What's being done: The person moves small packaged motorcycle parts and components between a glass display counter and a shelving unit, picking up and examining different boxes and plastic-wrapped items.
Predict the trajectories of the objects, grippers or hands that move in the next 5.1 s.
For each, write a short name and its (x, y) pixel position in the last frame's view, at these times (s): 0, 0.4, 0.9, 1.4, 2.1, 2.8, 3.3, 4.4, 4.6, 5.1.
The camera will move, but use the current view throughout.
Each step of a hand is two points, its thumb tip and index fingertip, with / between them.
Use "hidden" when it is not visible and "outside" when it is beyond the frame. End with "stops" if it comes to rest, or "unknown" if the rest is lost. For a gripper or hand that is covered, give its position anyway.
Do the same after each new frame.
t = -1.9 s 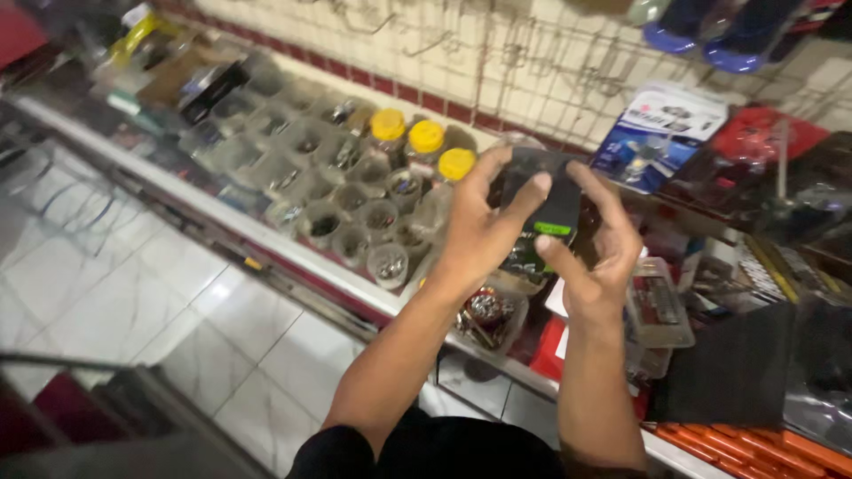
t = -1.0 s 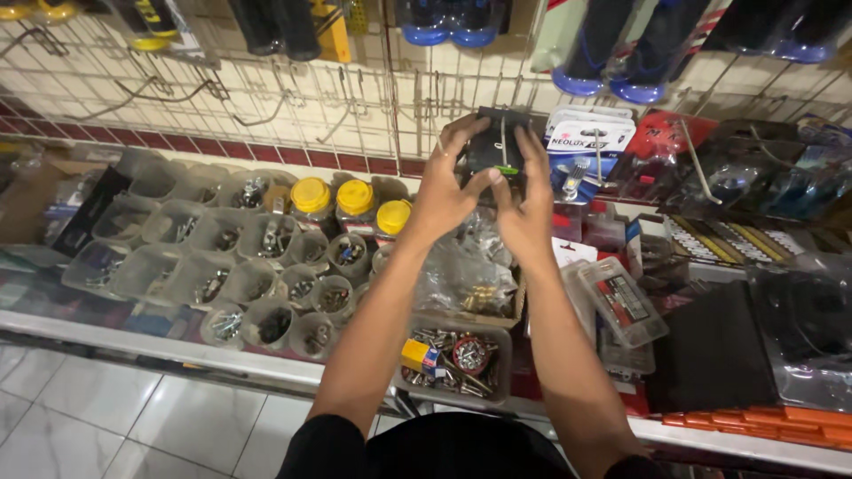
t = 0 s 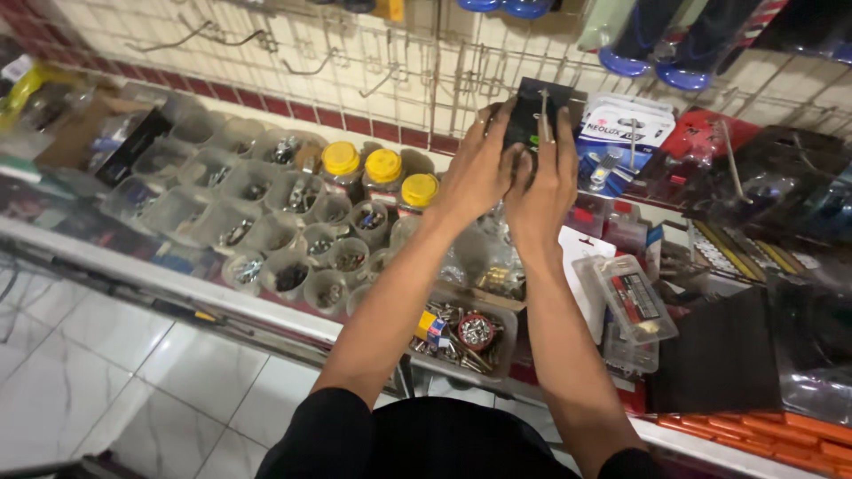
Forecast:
black and green Luximos box: (537, 122) (442, 136) stops
left hand: (515, 148)/(510, 93) (484, 237)/(460, 184) outside/(241, 464) outside unknown
right hand: (528, 155)/(544, 114) (502, 238)/(518, 201) (305, 466)/(279, 439) outside unknown

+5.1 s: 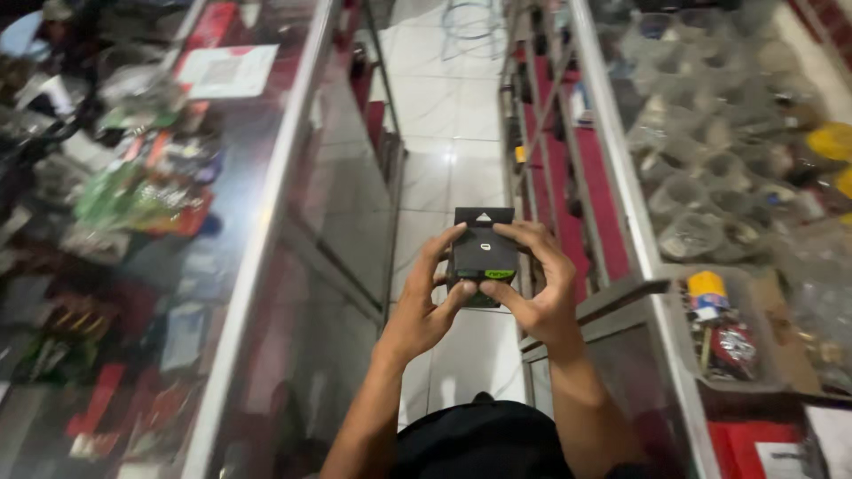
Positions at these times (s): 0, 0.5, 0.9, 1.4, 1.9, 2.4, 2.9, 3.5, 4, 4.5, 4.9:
black and green Luximos box: (483, 255) (759, 267) outside outside outside outside outside outside hidden hidden hidden
left hand: (476, 285)/(461, 226) (697, 292)/(718, 235) outside outside outside outside outside outside (629, 263)/(628, 200) (381, 285)/(350, 245) (281, 338)/(232, 310)
right hand: (480, 283)/(499, 228) (718, 294)/(780, 255) outside outside outside outside outside outside (652, 255)/(678, 225) (382, 273)/(380, 242) (283, 330)/(271, 306)

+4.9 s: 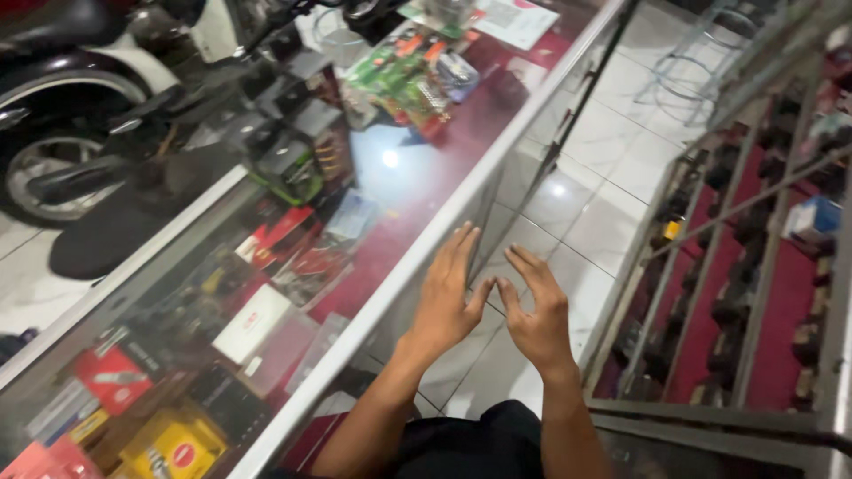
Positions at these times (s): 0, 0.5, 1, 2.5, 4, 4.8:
black and green Luximos box: (285, 162) (285, 162) (338, 100) (593, 209) outside outside
left hand: (489, 282)/(474, 229) (402, 198)/(352, 166) (354, 132)/(326, 105) (561, 242)/(563, 185) outside outside
right hand: (502, 279)/(507, 250) (406, 194)/(396, 161) (373, 146)/(360, 95) (574, 240)/(606, 202) outside outside

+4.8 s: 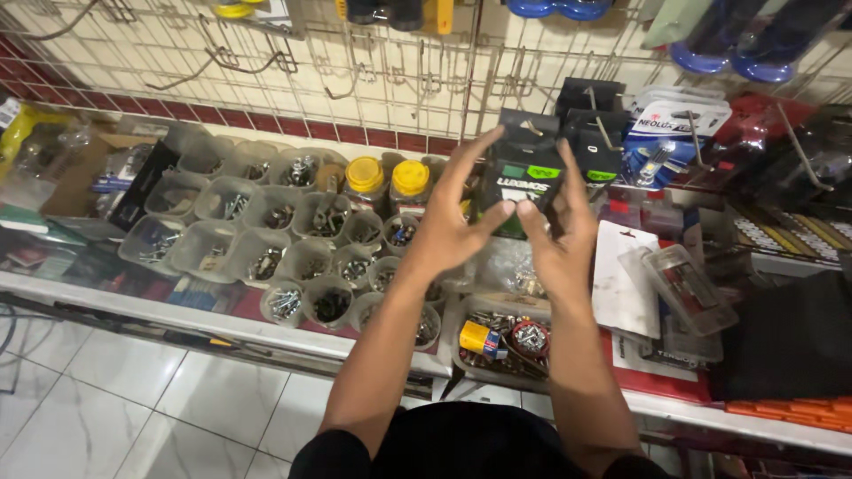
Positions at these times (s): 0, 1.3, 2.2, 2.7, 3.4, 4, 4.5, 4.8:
black and green Luximos box: (524, 176) (504, 109) (507, 122) (539, 120) stops
left hand: (514, 204)/(498, 127) (513, 136)/(504, 65) (503, 154)/(493, 96) (475, 219)/(464, 168) outside outside outside unknown
right hand: (520, 202)/(562, 142) (515, 134)/(519, 104) (487, 169)/(522, 129) (484, 238)/(506, 190) outside outside outside unknown

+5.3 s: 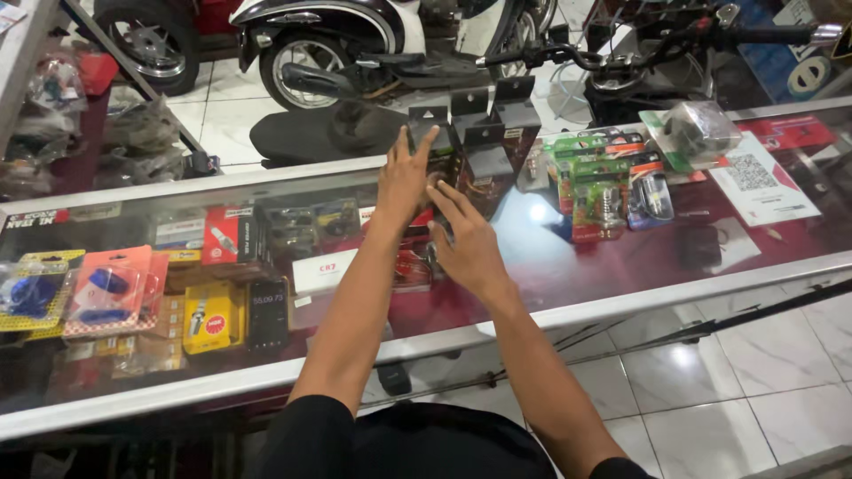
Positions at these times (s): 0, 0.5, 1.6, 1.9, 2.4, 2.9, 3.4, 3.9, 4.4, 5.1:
black and green Luximos box: (431, 144) (419, 188) (546, 342) outside outside hidden hidden hidden hidden hidden
left hand: (434, 178)/(433, 126) (399, 207)/(412, 165) (516, 373)/(542, 302) (618, 476)/(677, 422) outside unknown
right hand: (433, 224)/(432, 186) (442, 233)/(445, 193) (530, 365)/(569, 329) outside/(702, 468) outside unknown

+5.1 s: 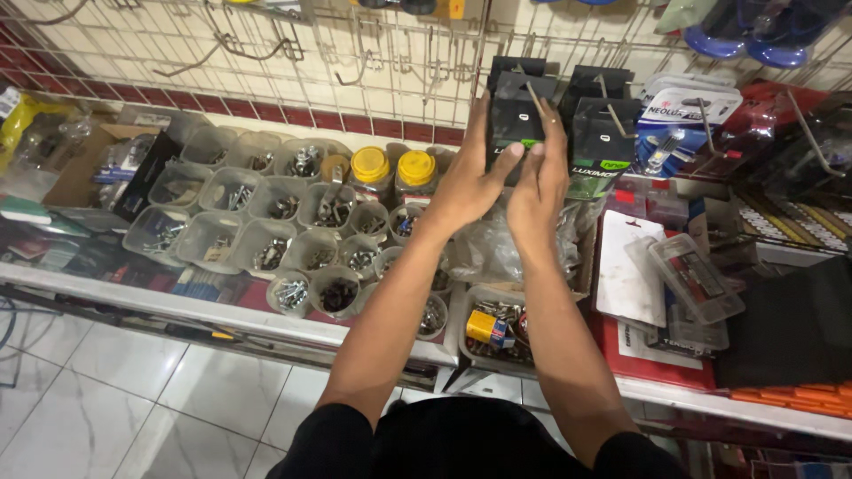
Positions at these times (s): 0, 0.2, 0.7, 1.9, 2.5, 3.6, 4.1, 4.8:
left hand: (518, 148)/(482, 93) (519, 155)/(474, 105) (488, 211)/(439, 162) outside outside unknown
right hand: (539, 141)/(545, 100) (541, 146)/(571, 100) (518, 206)/(558, 162) outside outside unknown

